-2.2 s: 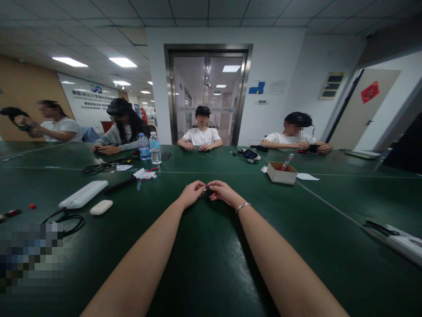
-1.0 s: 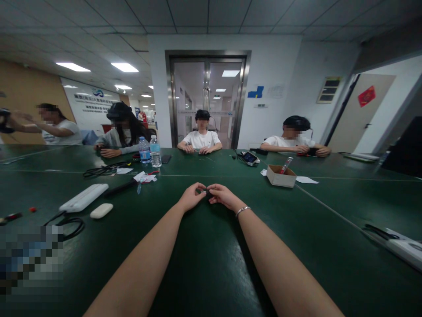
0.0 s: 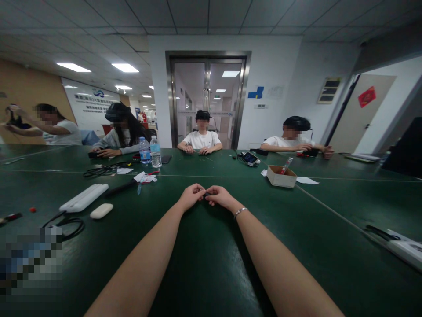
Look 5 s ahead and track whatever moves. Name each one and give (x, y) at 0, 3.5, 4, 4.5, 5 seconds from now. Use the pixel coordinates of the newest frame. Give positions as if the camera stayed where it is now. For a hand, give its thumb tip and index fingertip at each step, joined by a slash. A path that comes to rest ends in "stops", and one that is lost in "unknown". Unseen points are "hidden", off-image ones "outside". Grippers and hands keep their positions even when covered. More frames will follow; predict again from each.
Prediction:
left hand: (206, 191)/(205, 191) (143, 214)/(137, 201) (207, 189)/(207, 187) (202, 191)/(201, 189) (201, 186)/(200, 190)
right hand: (206, 199)/(205, 194) (206, 194)/(205, 191) (206, 196)/(206, 192) (208, 192)/(206, 186) (210, 190)/(208, 185)

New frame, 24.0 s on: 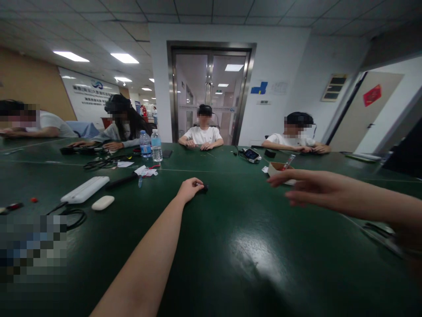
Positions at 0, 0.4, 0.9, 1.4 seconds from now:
left hand: (203, 187)/(202, 184) (202, 181)/(200, 180) (200, 177)/(201, 184) (199, 177)/(201, 184)
right hand: (222, 187)/(220, 186) (203, 186)/(203, 182) (206, 184)/(205, 185) (206, 184)/(206, 185)

